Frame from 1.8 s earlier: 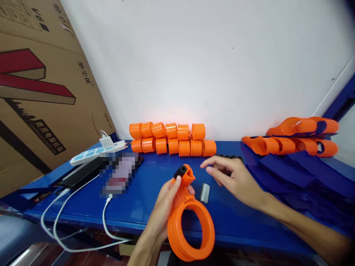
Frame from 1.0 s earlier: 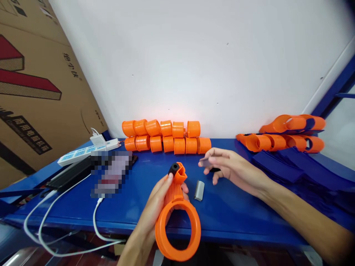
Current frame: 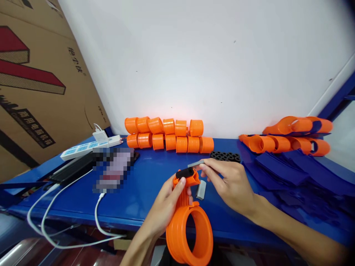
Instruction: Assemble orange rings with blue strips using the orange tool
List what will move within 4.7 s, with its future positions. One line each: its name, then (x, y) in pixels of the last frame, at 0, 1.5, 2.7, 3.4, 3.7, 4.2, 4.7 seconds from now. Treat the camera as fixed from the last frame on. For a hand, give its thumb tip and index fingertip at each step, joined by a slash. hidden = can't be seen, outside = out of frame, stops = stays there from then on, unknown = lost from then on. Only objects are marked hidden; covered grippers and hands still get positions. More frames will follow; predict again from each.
orange ring-shaped dispenser body: (187, 216) (182, 210) (178, 204) (179, 207) (178, 209) (181, 223) (179, 226)
thin metal blade: (195, 163) (174, 163) (172, 164) (174, 164) (173, 165) hidden hidden
long curved blue strip: hidden (274, 163) (242, 202) stops
small blue end cap: hidden hidden hidden (265, 188) (262, 179) (189, 175) (186, 179)
left hand: (187, 177)/(191, 175) (178, 177)/(182, 174) (173, 167)/(182, 175) (176, 169)/(184, 176) (175, 169)/(184, 177) (181, 173)/(184, 181) (182, 177)/(187, 181)
right hand: (204, 166)/(196, 169) (279, 166)/(288, 176) (249, 190)/(246, 190) (259, 197)/(259, 188) (252, 184)/(262, 183) (187, 188)/(194, 185) (193, 190)/(195, 194)

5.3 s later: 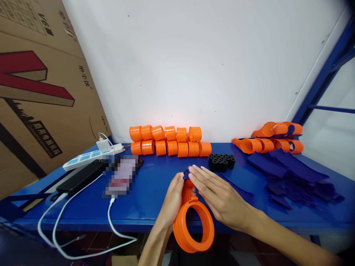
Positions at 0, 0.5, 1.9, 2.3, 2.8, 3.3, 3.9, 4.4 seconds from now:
orange ring-shaped dispenser body: (192, 213) (196, 216) (204, 218) (205, 219) (199, 213) (192, 198) (191, 203) (202, 205)
long curved blue strip: (240, 191) (240, 191) (240, 191) (240, 191) (240, 191) (240, 191) (243, 198) (257, 189)
small blue end cap: (187, 174) (194, 177) (196, 175) (197, 177) (191, 173) (177, 168) (174, 171) (179, 173)
left hand: (187, 174)/(189, 179) (188, 176)/(192, 175) (193, 180)/(194, 179) (195, 180)/(195, 179) (191, 178)/(189, 171) (183, 171)/(188, 170) (179, 169)/(188, 174) (187, 172)/(190, 175)
right hand: (205, 192)/(187, 178) (208, 188)/(196, 177) (207, 184)/(197, 177) (209, 187)/(197, 179) (208, 193)/(193, 178) (268, 174)/(263, 173) (238, 210)/(240, 203) (240, 198)/(239, 198)

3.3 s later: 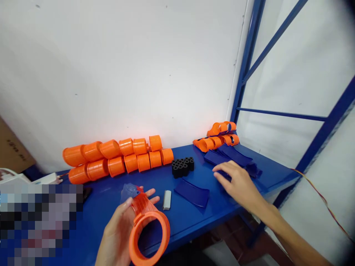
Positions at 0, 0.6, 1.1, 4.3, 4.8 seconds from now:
orange ring-shaped dispenser body: (148, 225) (145, 232) (157, 230) (201, 240) (205, 245)
long curved blue strip: (192, 193) (194, 205) (184, 204) (247, 237) (261, 246)
small blue end cap: (129, 193) (122, 199) (129, 200) hidden hidden
left hand: (135, 195)/(145, 190) (130, 195)/(142, 197) (139, 196)/(143, 198) unknown
right hand: (215, 172)/(212, 172) (198, 216)/(200, 207) (189, 208)/(190, 208) (227, 245)/(209, 240) (232, 248)/(216, 249)

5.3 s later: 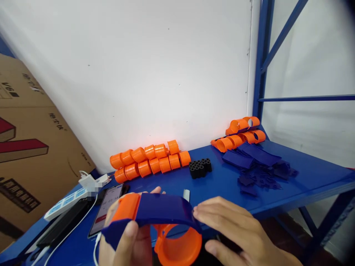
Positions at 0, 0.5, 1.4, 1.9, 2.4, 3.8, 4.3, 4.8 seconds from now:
orange ring-shaped dispenser body: (164, 233) (173, 220) (196, 187) (223, 124) (226, 128) (222, 130) stops
orange ring-shaped dispenser body: (172, 147) (172, 147) (172, 147) (172, 147) (172, 147) (172, 147) (174, 144) (165, 210)
long curved blue strip: (165, 209) (182, 201) (190, 197) hidden hidden hidden hidden hidden
small blue end cap: (114, 233) (145, 203) (181, 162) hidden hidden hidden hidden hidden
left hand: (133, 210)/(134, 195) (157, 192)/(158, 184) (185, 195)/(178, 181) (165, 190)/(164, 187) unknown
right hand: (209, 242)/(194, 219) (190, 245)/(186, 240) (209, 205)/(219, 203) (230, 121)/(233, 118) (225, 121)/(228, 122) (179, 150)/(171, 141) (178, 154)/(167, 139) (200, 200)/(193, 180)

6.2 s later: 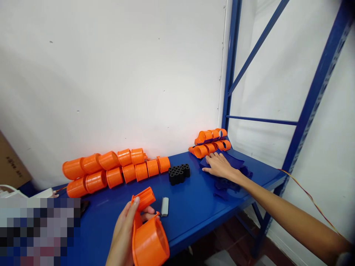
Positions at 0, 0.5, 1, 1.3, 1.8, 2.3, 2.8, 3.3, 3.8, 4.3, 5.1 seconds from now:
orange ring-shaped dispenser body: (148, 231) (148, 234) (143, 236) (144, 236) (145, 244) (148, 247) (149, 245) (152, 245) (151, 241) (155, 245) (148, 234)
thin metal blade: hidden hidden hidden (163, 207) (168, 183) (162, 184) (161, 183) (145, 192) (145, 191) (148, 193) (143, 187)
black roller: hidden hidden hidden hidden hidden hidden hidden hidden (185, 174) (187, 176) (139, 196)
left hand: (143, 198)/(146, 205) (143, 197)/(146, 203) (137, 198)/(144, 204) (137, 198)/(144, 206) (142, 197)/(146, 205) (143, 199)/(151, 205) (144, 198)/(152, 206) (145, 200)/(147, 199) (143, 198)/(153, 209) (148, 201)/(154, 204) (138, 201)/(148, 199)
right hand: (203, 168)/(207, 164) (185, 177)/(183, 173) (170, 214)/(170, 207) (165, 214)/(167, 209) (172, 179)/(173, 184) (168, 180)/(167, 187) (169, 183)/(167, 190) (155, 201)/(151, 185) (183, 178)/(182, 176) (180, 179)/(184, 179) (171, 196)/(171, 196)

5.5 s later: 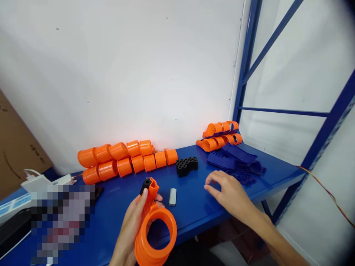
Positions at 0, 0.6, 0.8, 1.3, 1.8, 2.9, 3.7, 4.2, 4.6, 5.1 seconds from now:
orange ring-shaped dispenser body: (154, 224) (156, 222) (157, 223) (156, 224) (163, 234) (164, 240) (162, 240) (158, 224) (158, 221) (157, 227)
thin metal blade: (148, 178) (151, 178) (152, 179) (152, 179) (160, 185) (161, 189) (153, 188) hidden hidden hidden
long curved blue strip: (221, 161) (221, 161) (221, 161) (221, 161) (221, 161) (221, 161) (221, 161) (220, 160) (220, 160) (211, 164)
small blue end cap: hidden hidden (233, 180) (222, 181) (191, 187) (171, 193) (160, 191) (151, 184) (144, 187) (140, 189)
black roller: (145, 185) (149, 186) (149, 186) (149, 186) (159, 191) (160, 194) (152, 194) hidden hidden hidden
left hand: (151, 188)/(157, 187) (155, 189)/(162, 197) (155, 189)/(162, 195) (155, 189)/(162, 196) (164, 192)/(168, 192) (164, 196)/(164, 192) (161, 197)/(162, 192) (156, 189)/(158, 189) (154, 196)/(156, 194) (147, 191)/(155, 191)
right hand: (207, 184)/(208, 186) (233, 174)/(231, 174) (237, 189)/(228, 183) (226, 189)/(218, 183) (189, 194)/(183, 179) (176, 201)/(166, 185) (180, 206)/(162, 190) (205, 167)/(200, 164) (219, 155)/(221, 156) (207, 156)/(205, 155)

